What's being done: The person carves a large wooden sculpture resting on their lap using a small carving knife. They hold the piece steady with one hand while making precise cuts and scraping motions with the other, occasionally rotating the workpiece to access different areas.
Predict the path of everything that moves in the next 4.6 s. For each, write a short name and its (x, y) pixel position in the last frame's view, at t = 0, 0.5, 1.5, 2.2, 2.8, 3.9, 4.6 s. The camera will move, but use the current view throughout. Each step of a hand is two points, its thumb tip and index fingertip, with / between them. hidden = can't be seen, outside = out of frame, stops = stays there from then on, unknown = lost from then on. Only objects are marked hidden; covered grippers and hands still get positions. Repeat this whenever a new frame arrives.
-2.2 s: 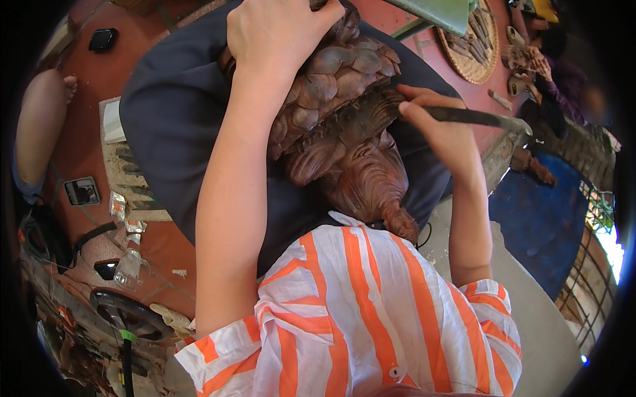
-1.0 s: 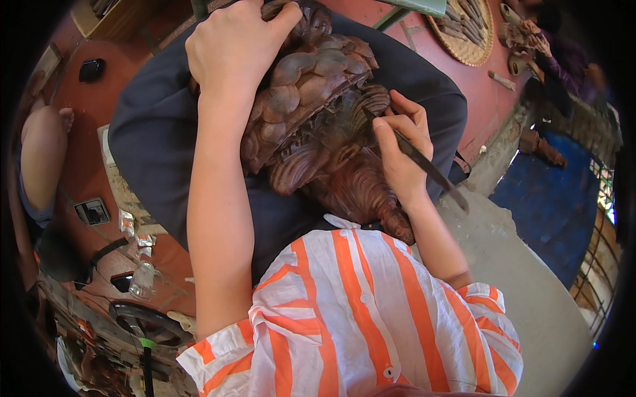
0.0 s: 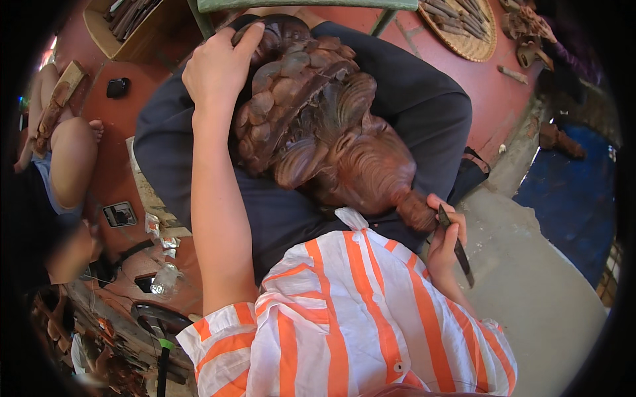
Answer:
carved dark wooden statue: (320, 119) (326, 111) (313, 109) (308, 109) stops
long flat metal carving knife: (456, 244) (486, 137) (437, 51) (401, 32) (400, 34) (382, 26) (391, 34)
left hand: (260, 26)/(236, 46) (236, 65)/(219, 93) (246, 55)/(234, 48) (249, 53)/(241, 49) stops
right hand: (457, 218)/(440, 198) (477, 110)/(464, 108) (371, 72)/(373, 65) (363, 74)/(357, 52) (362, 78)/(359, 59) (358, 76)/(353, 57) (363, 76)/(355, 55)

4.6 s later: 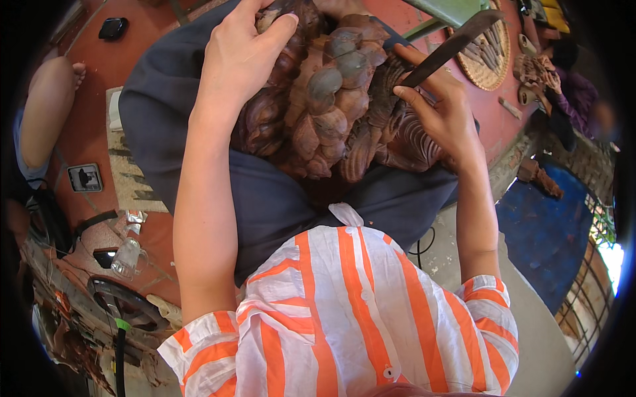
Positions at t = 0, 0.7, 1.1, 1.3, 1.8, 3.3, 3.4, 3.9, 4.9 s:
long flat metal carving knife: (445, 52) (451, 46) (446, 36) (463, 36) (473, 40) (471, 119) (472, 105) (464, 109) (463, 112)
left hand: (296, 16)/(281, 7) (295, 16)/(280, 8) (294, 17)/(280, 7) (296, 16)/(282, 9) (295, 17)/(280, 9) (286, 18)/(271, 10) stops
right hand: (402, 81)/(401, 58) (404, 74)/(404, 59) (404, 70)/(404, 54) (407, 64)/(408, 48) (418, 60)/(413, 49) (442, 81)/(442, 70) (423, 81)/(424, 75) (417, 77)/(414, 72) (413, 76)/(411, 74)

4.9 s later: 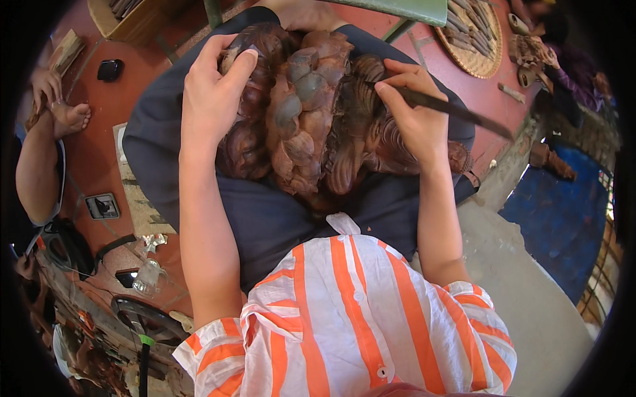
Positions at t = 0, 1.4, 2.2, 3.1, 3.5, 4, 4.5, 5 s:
long flat metal carving knife: (445, 108) (460, 103) (431, 46) (434, 60) (428, 56) (433, 43) (421, 46) (419, 34)
right hand: (388, 81)/(387, 78) (427, 72)/(422, 72) (377, 89)/(377, 79) (375, 97)/(373, 86) (374, 93)/(373, 83) (378, 77)/(378, 66) (372, 92)/(368, 73) (373, 81)/(367, 61)

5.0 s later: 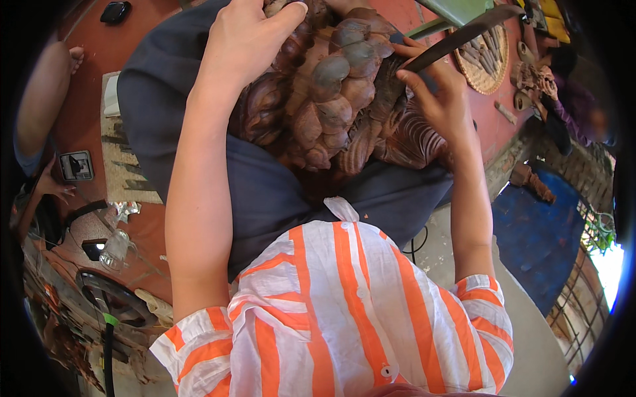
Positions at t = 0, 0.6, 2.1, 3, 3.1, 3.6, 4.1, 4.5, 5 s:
long flat metal carving knife: (457, 39) (458, 32) (476, 59) (448, 21) (455, 27) (449, 23) (477, 87) (480, 77) (471, 89)
right hand: (401, 69)/(400, 49) (402, 64)/(402, 46) (412, 59)/(409, 49) (402, 59)/(401, 46) (404, 58)/(401, 43) (407, 58)/(405, 43) (416, 68)/(417, 64) (418, 58)/(416, 49) (422, 60)/(417, 53)

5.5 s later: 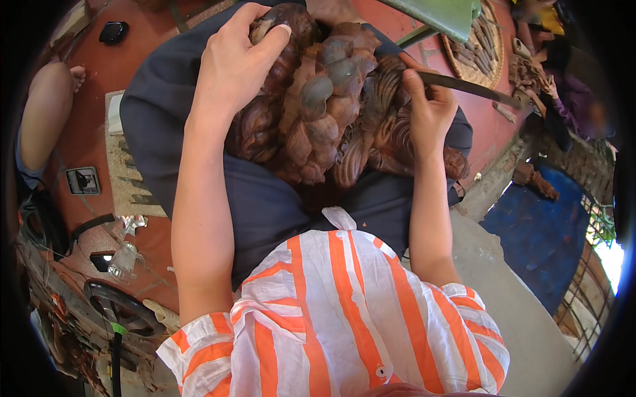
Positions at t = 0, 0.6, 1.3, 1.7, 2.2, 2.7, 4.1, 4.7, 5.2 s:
long flat metal carving knife: (465, 87) (466, 89) (464, 96) (465, 93) (469, 90) (457, 105) (448, 95) (468, 85) (497, 154)
right hand: (408, 70)/(407, 65) (423, 70)/(416, 62) (415, 75)/(411, 69) (417, 73)/(414, 65) (415, 74)/(411, 70) (416, 77)/(411, 74) (391, 76)/(391, 75) (412, 65)/(407, 63) (466, 117)/(463, 111)

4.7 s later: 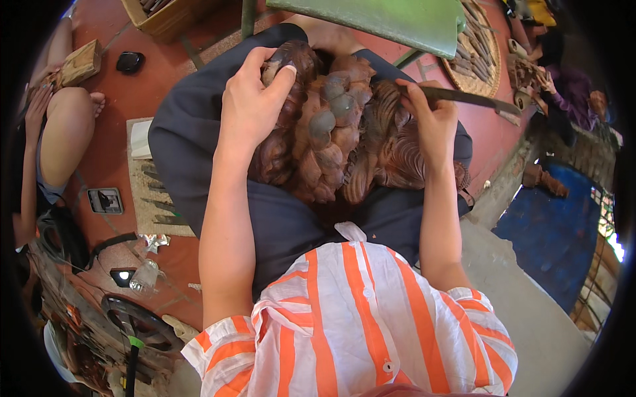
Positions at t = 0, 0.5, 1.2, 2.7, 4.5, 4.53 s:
carved dark wooden statue: (340, 129) (344, 129) (348, 154) (336, 132) stops
long flat metal carving knife: (461, 97) (497, 160) (431, 259) (430, 174) (422, 158) (421, 167)
left hand: (290, 66)/(278, 55) (287, 65)/(276, 54) (307, 51)/(287, 54) (464, 233)/(467, 226) (465, 216)/(462, 207) (463, 221)/(460, 212)
right hand: (408, 85)/(404, 83) (464, 127)/(462, 121) (427, 242)/(404, 243) (405, 155)/(414, 147) (395, 143)/(402, 142) (395, 149)/(402, 147)

